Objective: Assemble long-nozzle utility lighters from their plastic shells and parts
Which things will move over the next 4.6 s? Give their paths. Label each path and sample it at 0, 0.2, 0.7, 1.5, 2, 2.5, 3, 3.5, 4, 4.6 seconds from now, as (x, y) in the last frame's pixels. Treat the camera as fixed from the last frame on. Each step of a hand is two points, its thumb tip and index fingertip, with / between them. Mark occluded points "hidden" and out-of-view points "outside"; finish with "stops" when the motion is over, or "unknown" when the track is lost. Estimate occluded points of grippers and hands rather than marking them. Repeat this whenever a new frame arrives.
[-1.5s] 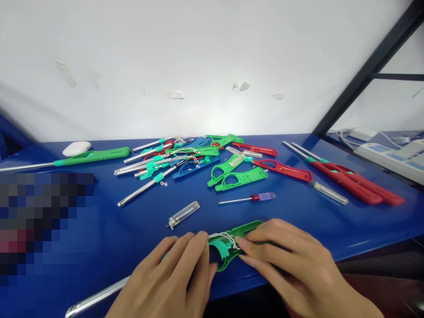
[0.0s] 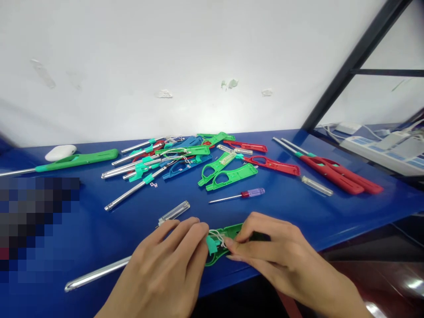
open green lighter shell with metal nozzle and trigger: (212, 242) (209, 242) (204, 243) (202, 243) (198, 237) (190, 241) (187, 242) stops
left hand: (195, 243)/(205, 243) (195, 250)/(207, 245) (160, 259)/(167, 241) (173, 241)/(169, 256) (167, 239)/(167, 254) (164, 240)/(166, 251) (166, 240)/(169, 250) (167, 241)/(170, 252) (168, 236)/(173, 246) (166, 240)/(171, 250)
right hand: (235, 254)/(225, 259) (237, 253)/(226, 255) (239, 252)/(225, 254) (239, 252)/(225, 252) (186, 259)/(180, 241) (191, 261)/(178, 247) (192, 259)/(182, 244) (191, 258)/(183, 242) (191, 257)/(183, 245) (192, 257)/(178, 239)

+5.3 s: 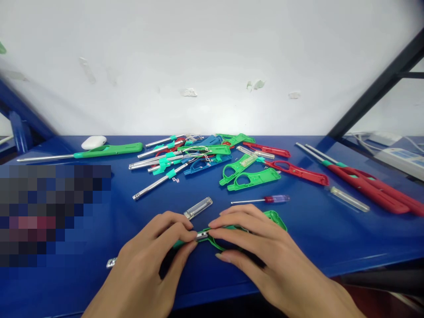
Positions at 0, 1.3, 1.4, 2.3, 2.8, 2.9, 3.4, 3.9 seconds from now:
open green lighter shell with metal nozzle and trigger: (212, 237) (217, 231) (218, 231) (221, 232) (224, 229) stops
left hand: (204, 231)/(199, 234) (193, 235)/(200, 242) (192, 235)/(201, 242) (184, 239)/(198, 243) (185, 242)/(198, 236) (186, 246)/(197, 236) (183, 234)/(187, 218) (149, 208)/(154, 198)
right hand: (218, 252)/(202, 235) (222, 248)/(202, 239) (223, 248)/(202, 240) (221, 250)/(212, 224) (279, 179)/(271, 176) (278, 178)/(269, 175) (261, 165)/(253, 164) (224, 153)/(221, 156)

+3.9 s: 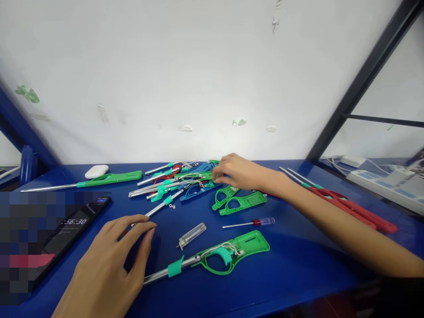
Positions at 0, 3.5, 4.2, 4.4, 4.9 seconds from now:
clear yellowish fuel tank: hidden (274, 205) (239, 208) (243, 201) (238, 206)
left hand: (149, 236)/(153, 225) (218, 229)/(246, 216) (209, 206)/(210, 199) (201, 202)/(203, 203) (203, 206)/(197, 211)
right hand: (217, 180)/(214, 182) (239, 225)/(265, 219) (218, 221)/(214, 214) (218, 214)/(221, 205) (215, 222)/(215, 215)

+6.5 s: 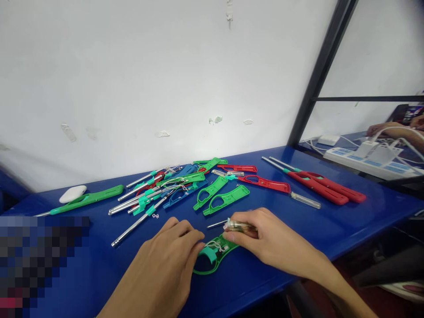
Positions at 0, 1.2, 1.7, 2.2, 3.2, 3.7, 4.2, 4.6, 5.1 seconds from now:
clear yellowish fuel tank: (240, 227) (233, 233) (230, 234) (227, 233) (226, 233) (226, 231) stops
left hand: (194, 240)/(206, 250) (193, 246)/(202, 258) (195, 247)/(203, 258) (194, 248)/(204, 256) (191, 245)/(203, 247) (188, 244)/(197, 258) (183, 255)/(199, 256) (201, 247)/(202, 256) (191, 247)/(203, 255)
right hand: (222, 232)/(248, 243) (217, 236)/(245, 249) (216, 236)/(244, 247) (216, 243)/(236, 250) (212, 251)/(230, 251) (211, 254)/(228, 251) (211, 250)/(227, 249) (212, 249)/(229, 250) (214, 240)/(237, 247)

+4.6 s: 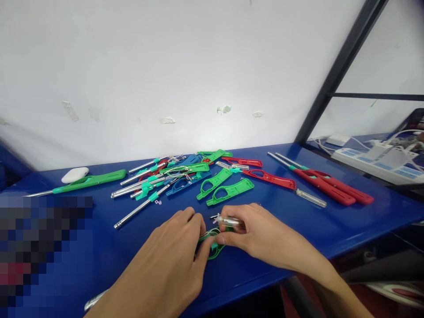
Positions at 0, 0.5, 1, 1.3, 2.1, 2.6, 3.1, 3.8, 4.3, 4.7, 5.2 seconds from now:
open green lighter shell with metal nozzle and trigger: (213, 245) (211, 240) (211, 241) (210, 242) (209, 240) (207, 241) (207, 240) (207, 238) stops
clear yellowish fuel tank: (229, 222) (230, 219) (222, 219) (219, 220) (229, 223) (230, 233) stops
left hand: (203, 235)/(204, 244) (193, 234)/(204, 242) (189, 241)/(205, 238) (190, 241)/(204, 238) (190, 237)/(203, 242) (172, 243)/(180, 247) (177, 236)/(184, 249) (177, 235)/(184, 255) (185, 241)/(184, 223) unknown
right hand: (214, 238)/(232, 239) (218, 229)/(240, 238) (223, 232)/(231, 233) (221, 237)/(231, 234) (223, 226)/(233, 236) (227, 229)/(219, 230) (228, 230)/(219, 230) (230, 227)/(221, 229) (229, 226)/(220, 228) stops

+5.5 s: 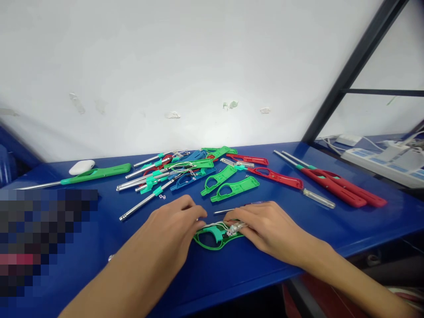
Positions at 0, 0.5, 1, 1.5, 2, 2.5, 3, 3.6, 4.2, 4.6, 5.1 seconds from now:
open green lighter shell with metal nozzle and trigger: (212, 232) (218, 235) (221, 235) stops
clear yellowish fuel tank: (237, 228) (236, 226) (241, 215) (241, 214) (240, 215) (240, 215) (238, 216) stops
left hand: (202, 225)/(204, 217) (208, 220)/(217, 234) (211, 218)/(217, 228) (209, 222)/(218, 227) (206, 224)/(218, 227) (205, 223)/(217, 227) (209, 221)/(219, 226) (208, 225)/(217, 231) (205, 226)/(218, 230) (208, 223)/(217, 229) (207, 227)/(217, 233)
right hand: (235, 221)/(225, 223) (236, 220)/(224, 221) (233, 218)/(236, 219) (231, 219)/(232, 219) (231, 219)/(232, 220) (231, 220)/(233, 221) (230, 221)/(231, 221) (231, 221)/(232, 222) (230, 220)/(234, 226) stops

